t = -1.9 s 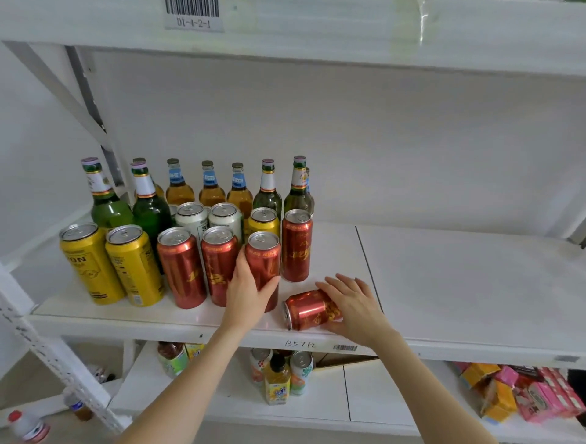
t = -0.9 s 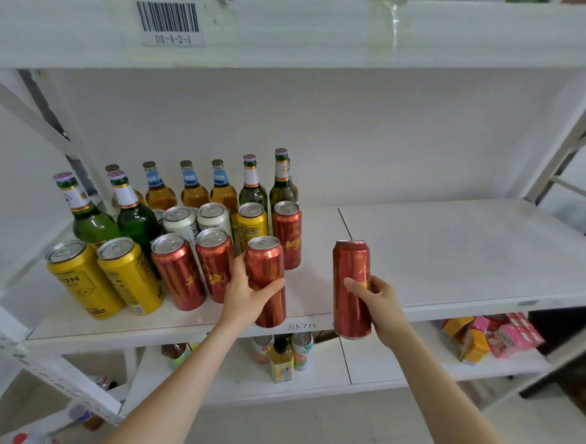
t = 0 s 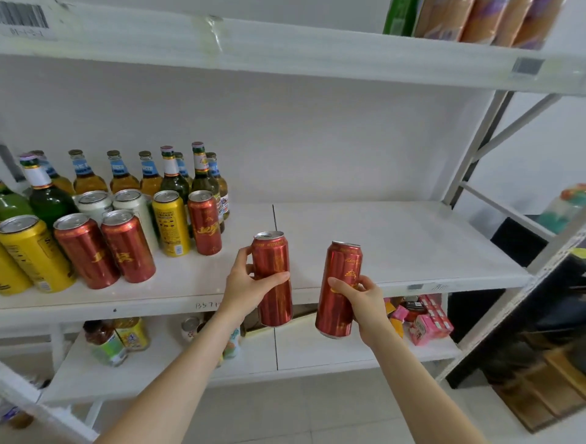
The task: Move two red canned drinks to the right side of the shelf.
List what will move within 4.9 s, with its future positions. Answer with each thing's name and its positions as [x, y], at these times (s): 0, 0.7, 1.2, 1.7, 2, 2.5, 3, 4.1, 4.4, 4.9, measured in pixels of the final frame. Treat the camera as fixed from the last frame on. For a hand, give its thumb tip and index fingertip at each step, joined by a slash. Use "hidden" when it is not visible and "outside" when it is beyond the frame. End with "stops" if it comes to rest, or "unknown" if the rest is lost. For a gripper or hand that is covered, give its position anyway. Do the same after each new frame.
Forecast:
red drink can: [273, 278] [390, 250] [473, 248] [464, 223] [454, 211] [442, 201] [440, 201] [455, 210] [474, 213] [469, 205]
red drink can: [339, 289] [445, 259] [523, 255] [507, 224] [485, 212] [457, 194] [449, 191] stops
left hand: [288, 273]/[261, 247] [406, 247]/[379, 224] [492, 247]/[452, 225] [477, 225]/[453, 211] [467, 213]/[444, 201] [454, 205]/[434, 193] [451, 206]/[432, 193] [463, 207]/[449, 200] [482, 210]/[468, 202] [478, 202]/[463, 196]
right hand: [328, 281]/[340, 275] [437, 251]/[442, 249] [515, 247]/[514, 243] [500, 220]/[503, 216] [480, 209]/[481, 205] [452, 193]/[457, 187] [444, 191]/[450, 184] [453, 227]/[453, 213] [469, 229]/[471, 217] [466, 220]/[467, 210]

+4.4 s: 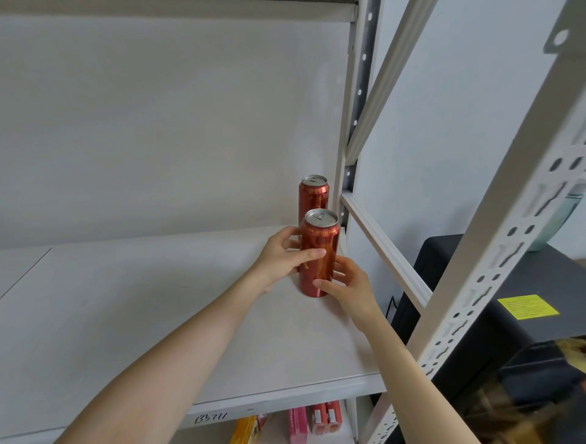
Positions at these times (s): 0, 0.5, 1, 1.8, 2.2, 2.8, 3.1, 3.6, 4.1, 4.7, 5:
red drink can: [319, 253] [322, 237] [320, 229] stops
left hand: [323, 250]/[312, 233] [327, 233]/[315, 221] [326, 225]/[313, 217] [307, 238]/[297, 223] [259, 269]/[255, 242] [188, 350]/[188, 306] [113, 423]/[113, 360] outside outside outside outside
right hand: [314, 280]/[326, 257] [318, 262]/[330, 242] [318, 253]/[329, 234] [321, 252]/[340, 238] [313, 283]/[332, 250] [264, 347]/[285, 297] [187, 426]/[216, 354] outside outside outside outside

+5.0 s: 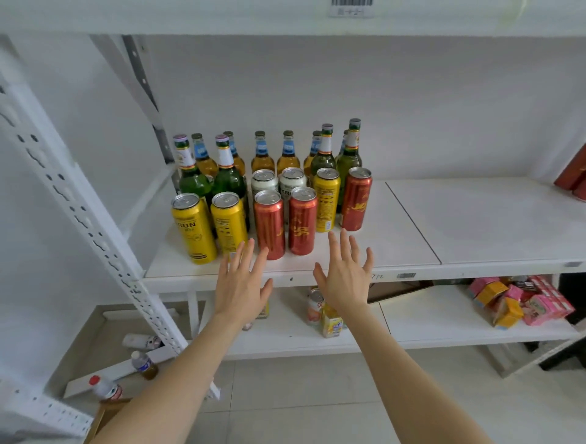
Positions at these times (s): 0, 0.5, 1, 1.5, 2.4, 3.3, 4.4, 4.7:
red drink can: [269, 225] [269, 225] [271, 226] [269, 247] [308, 279] [449, 267] outside outside
red drink can: [302, 221] [302, 221] [304, 223] [318, 236] [399, 286] [564, 272] outside outside
left hand: [270, 280]/[261, 250] [278, 228]/[253, 205] [285, 220]/[260, 205] [281, 232]/[263, 221] [322, 251]/[306, 247] [480, 242]/[444, 238] outside outside
right hand: [317, 264]/[334, 234] [299, 241]/[320, 215] [294, 243]/[302, 221] [306, 250]/[315, 233] [379, 291]/[390, 276] [521, 278]/[522, 262] outside outside

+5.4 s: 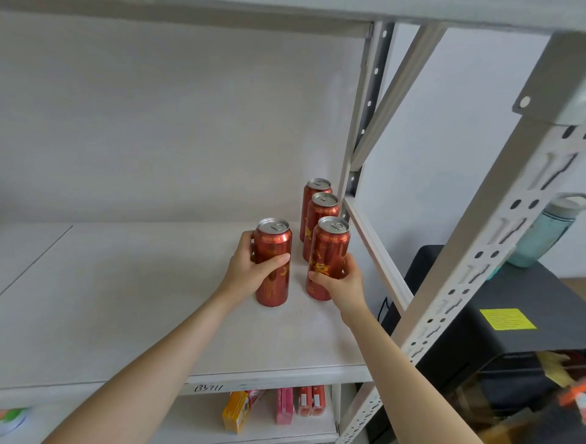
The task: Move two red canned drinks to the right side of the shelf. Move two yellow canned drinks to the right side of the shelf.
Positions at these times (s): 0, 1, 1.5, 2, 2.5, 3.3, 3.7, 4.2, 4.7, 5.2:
red drink can: [273, 262] [270, 265] [276, 277] [312, 295] [335, 285] [333, 274] stops
red drink can: [328, 258] [326, 244] stops
left hand: [289, 257]/[271, 238] [283, 265]/[270, 241] [289, 278]/[277, 253] [326, 300]/[314, 266] [346, 291]/[327, 267] [340, 278]/[324, 258] [289, 281]/[279, 259] [228, 319]/[230, 276] [128, 396]/[135, 334] outside
right hand: [308, 271]/[330, 252] [320, 271]/[346, 258] [279, 311]/[300, 282] [302, 327]/[319, 296] [325, 314]/[341, 287] [324, 301]/[340, 279] [321, 310]/[348, 286] [282, 344]/[313, 306] [205, 418]/[243, 361] outside/[21, 394]

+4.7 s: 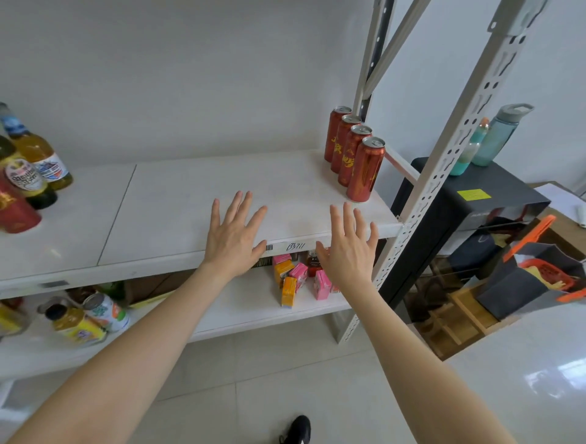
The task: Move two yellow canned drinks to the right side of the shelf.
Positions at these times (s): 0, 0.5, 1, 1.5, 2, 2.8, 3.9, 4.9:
left hand: [266, 237]/[262, 202] [150, 265]/[144, 224] [18, 282]/[7, 238] outside outside outside outside outside
right hand: [318, 239]/[336, 204] [208, 263]/[227, 222] [74, 264]/[90, 222] outside outside outside outside outside

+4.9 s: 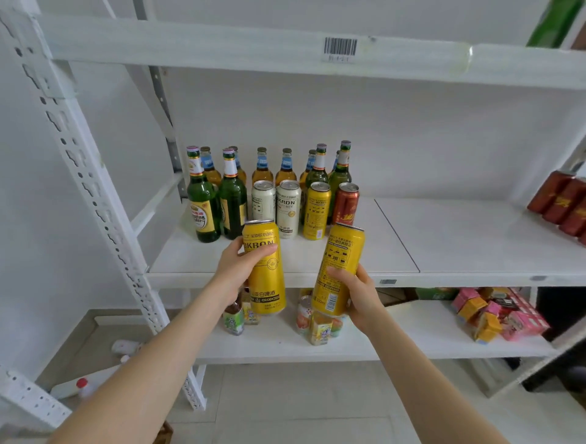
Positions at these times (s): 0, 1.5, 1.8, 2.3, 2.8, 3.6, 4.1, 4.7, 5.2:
yellow drink can: [264, 267] [515, 249] [557, 248] [545, 222] [521, 206] [514, 200] [521, 201] [521, 207] [549, 209]
yellow drink can: [338, 270] outside outside outside [578, 195] [553, 187] [569, 183] stops
left hand: [275, 243]/[262, 235] [546, 230]/[512, 223] outside/[555, 224] [571, 211]/[545, 204] [545, 198]/[519, 191] [533, 197]/[515, 187] [545, 198]/[521, 189] [539, 201]/[522, 200] [565, 203]/[550, 202]
right hand: [326, 273]/[333, 261] [569, 256]/[564, 249] outside [579, 224]/[575, 218] [543, 205]/[542, 197] [521, 198]/[524, 190] [528, 217]/[531, 207] [523, 222]/[523, 210] [547, 223]/[551, 213]

